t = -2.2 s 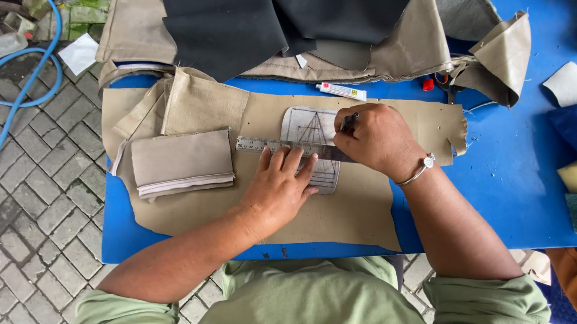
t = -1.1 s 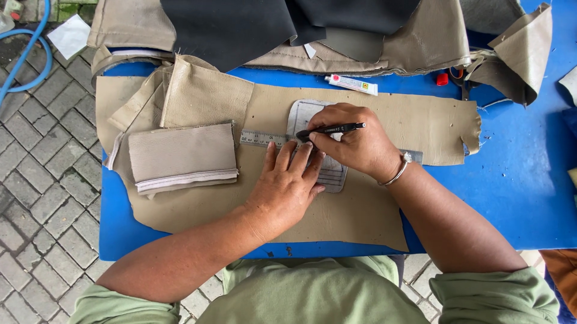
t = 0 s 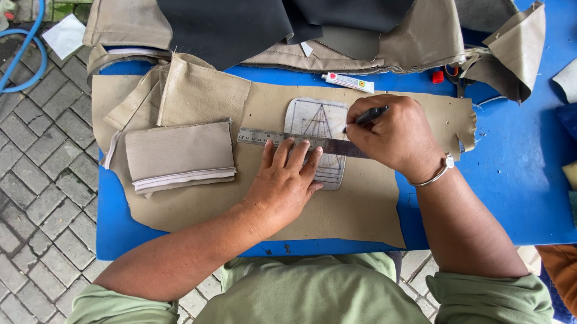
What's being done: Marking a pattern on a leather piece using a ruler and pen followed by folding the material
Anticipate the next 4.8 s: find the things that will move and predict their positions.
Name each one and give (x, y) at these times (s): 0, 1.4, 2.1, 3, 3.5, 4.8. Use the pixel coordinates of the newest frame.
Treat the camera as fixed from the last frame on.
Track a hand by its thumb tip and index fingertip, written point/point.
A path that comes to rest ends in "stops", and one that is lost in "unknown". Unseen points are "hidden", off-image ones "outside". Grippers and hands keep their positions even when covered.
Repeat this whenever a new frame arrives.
steel ruler: (328, 146) (324, 156) (323, 155) (322, 162) stops
black pen: (366, 118) (318, 140) (343, 133) (350, 128) (348, 129) (339, 139)
left hand: (319, 186)/(318, 155) (315, 196)/(314, 163) (313, 196)/(315, 163) (312, 201)/(312, 170) stops
right hand: (354, 123)/(353, 125) (303, 142)/(299, 137) (328, 140)/(333, 143) (337, 131)/(337, 134) (334, 132)/(337, 133) (322, 143)/(317, 142)

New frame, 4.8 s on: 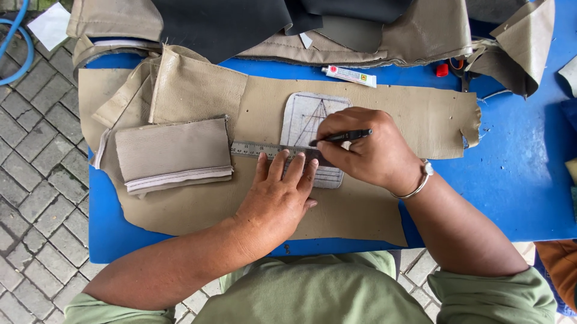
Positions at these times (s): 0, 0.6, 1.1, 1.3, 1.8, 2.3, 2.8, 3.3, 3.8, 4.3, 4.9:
steel ruler: (323, 157) (322, 157) (326, 159) (324, 158) (325, 165) (324, 167) (323, 168) (323, 167) (329, 146) (327, 118) (334, 111)
black pen: (342, 137) (330, 141) (355, 136) (355, 128) (346, 129) (348, 125) (350, 125) (351, 116) (362, 105) (349, 98) (359, 105)
left hand: (314, 201)/(314, 166) (314, 202)/(313, 165) (314, 201)/(313, 166) (313, 201)/(313, 165) (311, 208)/(312, 173) (309, 210)/(311, 176) (308, 212)/(310, 177) (314, 216)/(310, 175) (316, 189)/(315, 154) (332, 165)/(314, 130) (322, 162)/(317, 115)
right hand: (323, 141)/(318, 140) (314, 146)/(310, 145) (345, 142)/(355, 147) (340, 133)/(338, 129) (336, 131)/(340, 132) (338, 130)/(339, 131) (336, 128)/(338, 130) (338, 127)/(342, 124) (343, 103)/(340, 89) (338, 108)/(337, 84) (343, 124)/(342, 90)

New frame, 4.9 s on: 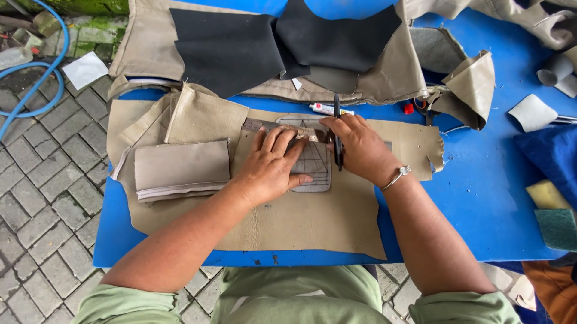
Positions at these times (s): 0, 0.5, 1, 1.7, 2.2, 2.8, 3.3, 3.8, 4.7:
steel ruler: (317, 136) (316, 137) (319, 127) (318, 131) (317, 126) stops
black pen: (338, 131) (340, 135) (342, 127) (343, 128) (342, 119) (348, 117) (327, 112) (348, 112) (313, 96)
left hand: (308, 179)/(304, 139) (306, 187)/(302, 149) (318, 173)/(307, 134) (317, 179)/(305, 136) (317, 172)/(303, 131) stops
right hand: (326, 147)/(324, 120) (333, 147)/(328, 129) (337, 136)/(331, 118) (335, 139)/(327, 121) (332, 130)/(329, 114) (331, 116)/(329, 96) (312, 110)/(304, 96) (327, 103)/(324, 93) (289, 108)/(287, 105)

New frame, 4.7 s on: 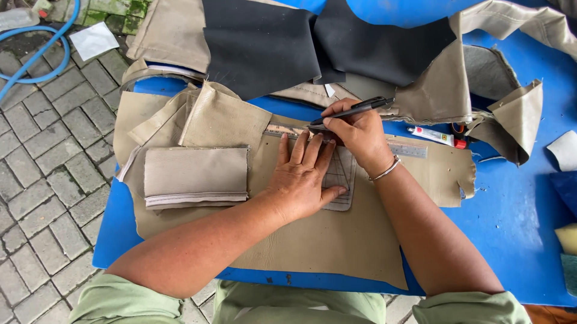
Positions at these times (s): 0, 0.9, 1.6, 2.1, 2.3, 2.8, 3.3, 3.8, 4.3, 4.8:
black pen: (352, 111) (357, 115) (373, 110) (370, 113) (370, 112) (364, 108) (352, 119) (339, 126) (361, 121) (371, 116)
right hand: (324, 121)/(321, 116) (341, 125)/(340, 122) (360, 122)/(363, 125) (362, 124)/(363, 125) (358, 123)/(363, 127) (357, 125)/(359, 126) (324, 127)/(325, 118) (320, 131)/(317, 125) (341, 133)/(343, 128) (357, 130)/(358, 128)

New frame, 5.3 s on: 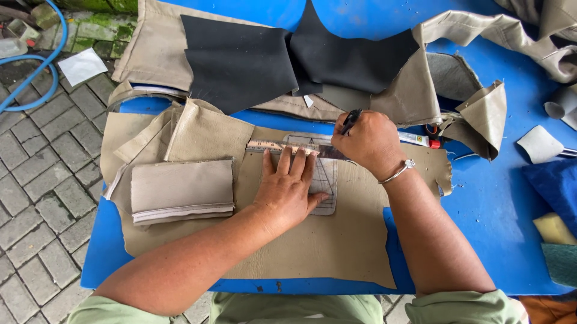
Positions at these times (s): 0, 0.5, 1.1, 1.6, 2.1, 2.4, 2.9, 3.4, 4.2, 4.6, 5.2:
black pen: (349, 122) (346, 128) (357, 130) (351, 131) (326, 134) (316, 140) (341, 135) (355, 131) (349, 132) (321, 145) (325, 144)
right hand: (341, 134)/(344, 133) (339, 139)/(340, 137) (341, 141)/(339, 139) (333, 140)/(331, 135) (309, 139)/(304, 134) (299, 144)/(299, 137) (329, 142)/(329, 141) (351, 139)/(350, 140) (343, 142)/(342, 142) (304, 150)/(302, 145) (313, 150)/(308, 145)

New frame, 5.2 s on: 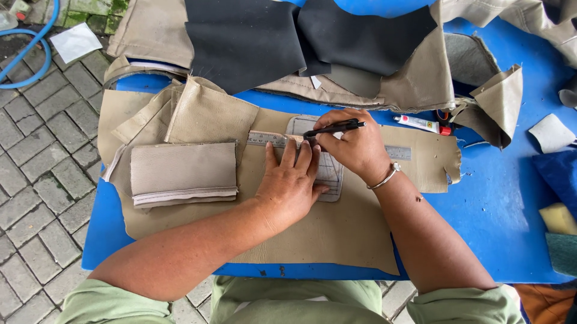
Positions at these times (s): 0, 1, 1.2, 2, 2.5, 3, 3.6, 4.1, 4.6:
black pen: (334, 128) (363, 121) (364, 118) (326, 133) (342, 130) (364, 126) (361, 123) (359, 124) (326, 138)
left hand: (326, 189)/(315, 150) (326, 190)/(315, 152) (324, 192)/(314, 156) (322, 193)/(313, 157) (323, 193)/(314, 156) (322, 193)/(314, 156) (322, 196)/(314, 159) stops
right hand: (322, 134)/(317, 128) (355, 129)/(353, 129) (355, 130)/(353, 130) (311, 136)/(307, 129) (329, 136)/(325, 132) (355, 134)/(353, 134) (358, 135)/(357, 135) (356, 135)/(358, 137) (313, 142)/(308, 135)

